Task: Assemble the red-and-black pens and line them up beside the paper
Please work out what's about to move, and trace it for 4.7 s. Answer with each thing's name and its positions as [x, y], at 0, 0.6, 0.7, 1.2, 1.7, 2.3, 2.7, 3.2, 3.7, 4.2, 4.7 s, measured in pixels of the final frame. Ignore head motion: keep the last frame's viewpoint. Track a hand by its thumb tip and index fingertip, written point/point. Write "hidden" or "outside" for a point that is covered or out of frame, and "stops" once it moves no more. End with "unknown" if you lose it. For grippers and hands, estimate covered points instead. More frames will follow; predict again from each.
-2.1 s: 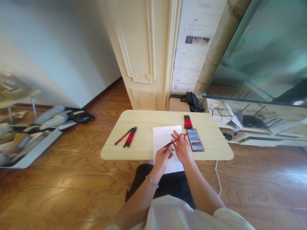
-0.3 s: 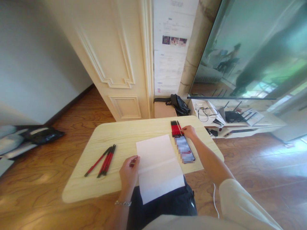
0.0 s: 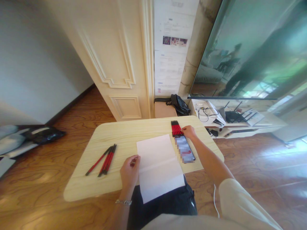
red pen barrel with black clicker: [107, 160] [107, 160] [107, 160] [108, 161] [146, 158] [159, 164] [158, 163] [159, 164] [157, 175] [154, 172] [156, 180]
black pen grip tip: hidden hidden hidden hidden [147, 147] [155, 151] [155, 151] [154, 150] [152, 155] [154, 160] [156, 162]
left hand: [139, 158]/[139, 157] [126, 162]/[126, 159] [117, 164]/[118, 162] [112, 167]/[110, 168] [145, 167]/[146, 168] [151, 170]/[153, 167] [151, 167]/[152, 166] [144, 169]/[144, 167] [155, 165]/[158, 165] [155, 168]/[156, 172] [156, 168]/[160, 173]
right hand: [182, 130]/[182, 130] [181, 130]/[181, 130] [178, 135]/[177, 135] [167, 157]/[166, 155] [156, 160]/[155, 158] [156, 157]/[157, 157] [156, 157]/[159, 156] [152, 153]/[157, 151] [154, 158]/[151, 160] [155, 154]/[152, 158] [157, 156]/[154, 158]

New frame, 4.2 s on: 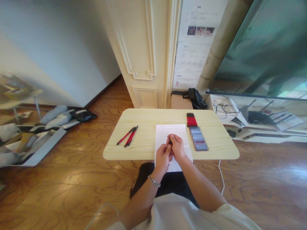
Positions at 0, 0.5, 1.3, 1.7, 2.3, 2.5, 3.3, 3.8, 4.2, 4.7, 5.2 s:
red pen barrel with black clicker: [169, 149] [171, 156] [170, 155] [170, 155] [169, 155] [169, 156] [165, 159] [161, 160] stops
black pen grip tip: [170, 140] [172, 141] [172, 140] [172, 139] [171, 138] [170, 138] [173, 128] [166, 137] stops
left hand: [171, 146]/[171, 150] [172, 146]/[174, 152] [172, 146]/[174, 150] [172, 146]/[174, 147] [171, 146]/[173, 146] [171, 145]/[173, 145] [168, 149]/[169, 147] [163, 148]/[164, 147] [166, 148]/[167, 146] stops
right hand: [172, 135]/[169, 139] [173, 136]/[170, 139] [173, 136]/[171, 137] [172, 137]/[172, 138] [171, 138]/[170, 138] [172, 137]/[169, 138] [173, 128]/[171, 128] [166, 137]/[167, 138] [166, 139]/[166, 143] [170, 137]/[172, 139] [168, 139]/[168, 143]

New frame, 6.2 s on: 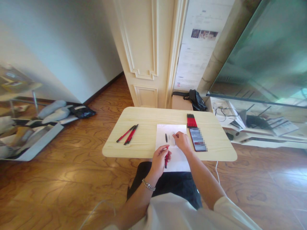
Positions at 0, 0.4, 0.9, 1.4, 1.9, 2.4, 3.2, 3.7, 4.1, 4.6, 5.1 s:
red pen barrel with black clicker: [166, 159] [169, 157] [170, 157] [171, 158] [170, 158] [168, 156] [181, 137] stops
left hand: [168, 149]/[169, 146] [170, 147]/[168, 146] [171, 148]/[168, 148] [173, 149]/[170, 149] [172, 150]/[171, 147] [171, 147]/[170, 146] [172, 147]/[170, 146] [169, 148]/[168, 147] [163, 146]/[163, 145] [164, 149]/[165, 144] [159, 145]/[158, 142]
right hand: [174, 135]/[175, 137] [172, 146]/[169, 148] [172, 146]/[169, 148] [172, 147]/[170, 145] [178, 136]/[177, 136] [179, 139]/[177, 140] [182, 137]/[182, 136] [181, 137]/[181, 138] [182, 137]/[182, 137] [180, 144]/[181, 138] [183, 137]/[182, 137]

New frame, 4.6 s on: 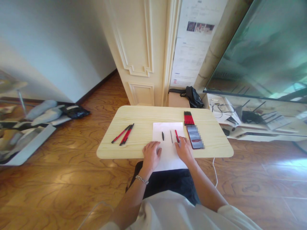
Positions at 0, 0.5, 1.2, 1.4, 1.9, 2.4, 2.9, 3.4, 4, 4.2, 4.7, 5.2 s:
red pen barrel with black clicker: [177, 136] [177, 136] [176, 134] [178, 131] [161, 147] [162, 148] [164, 148] stops
left hand: [161, 148]/[162, 143] [156, 145]/[155, 141] [157, 145]/[157, 143] [160, 146]/[161, 143] [163, 145]/[165, 144] [164, 146]/[165, 143] [168, 148]/[169, 145] [168, 150]/[170, 148] [168, 150]/[169, 147] stops
right hand: [177, 143]/[178, 137] [180, 136]/[179, 135] [176, 134]/[178, 135] [178, 133]/[178, 134] [175, 137]/[173, 136] [174, 134]/[174, 135] [170, 141]/[167, 139] [169, 145]/[167, 144] [170, 133]/[172, 134] [171, 133]/[172, 134] [176, 131]/[175, 130] [175, 134]/[173, 134]

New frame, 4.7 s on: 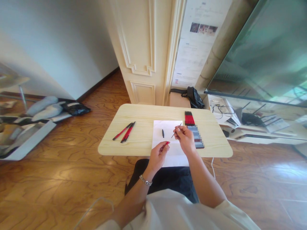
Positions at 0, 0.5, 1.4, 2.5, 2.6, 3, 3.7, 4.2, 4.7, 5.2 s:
red pen barrel with black clicker: [164, 146] [165, 147] [165, 146] [156, 147] [156, 147] [156, 147] [156, 147] [157, 147] [161, 147] [162, 147]
thin pen ink refill: [177, 130] [174, 135] [171, 139] [161, 139] [161, 139] [161, 139] [161, 139] [161, 138] [167, 138] [167, 139]
left hand: [168, 146]/[170, 143] [169, 147]/[170, 143] [169, 146]/[170, 144] [160, 147]/[161, 142] [160, 146]/[161, 142] [160, 147]/[161, 143] [160, 147]/[161, 143] [161, 147]/[161, 143] [166, 147]/[166, 143] [166, 147]/[166, 143]
right hand: [178, 129]/[176, 128] [176, 132]/[174, 132] [170, 140]/[170, 143] [162, 133]/[165, 133] [162, 133]/[165, 133] [161, 133]/[164, 132] [160, 133]/[162, 133] [166, 128]/[166, 129] [172, 131]/[171, 130] [171, 133]/[170, 131]

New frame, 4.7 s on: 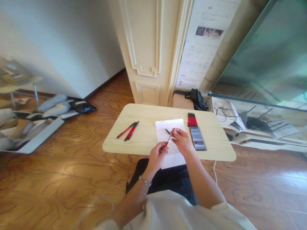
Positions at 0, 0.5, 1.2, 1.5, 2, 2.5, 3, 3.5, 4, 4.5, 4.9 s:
black pen grip tip: [168, 132] [168, 132] [168, 132] [167, 131] [172, 129] stops
right hand: [175, 131]/[173, 131] [173, 133]/[173, 132] [170, 138]/[167, 138] [168, 132]/[169, 130] [174, 129]/[172, 128] [175, 130]/[174, 128] stops

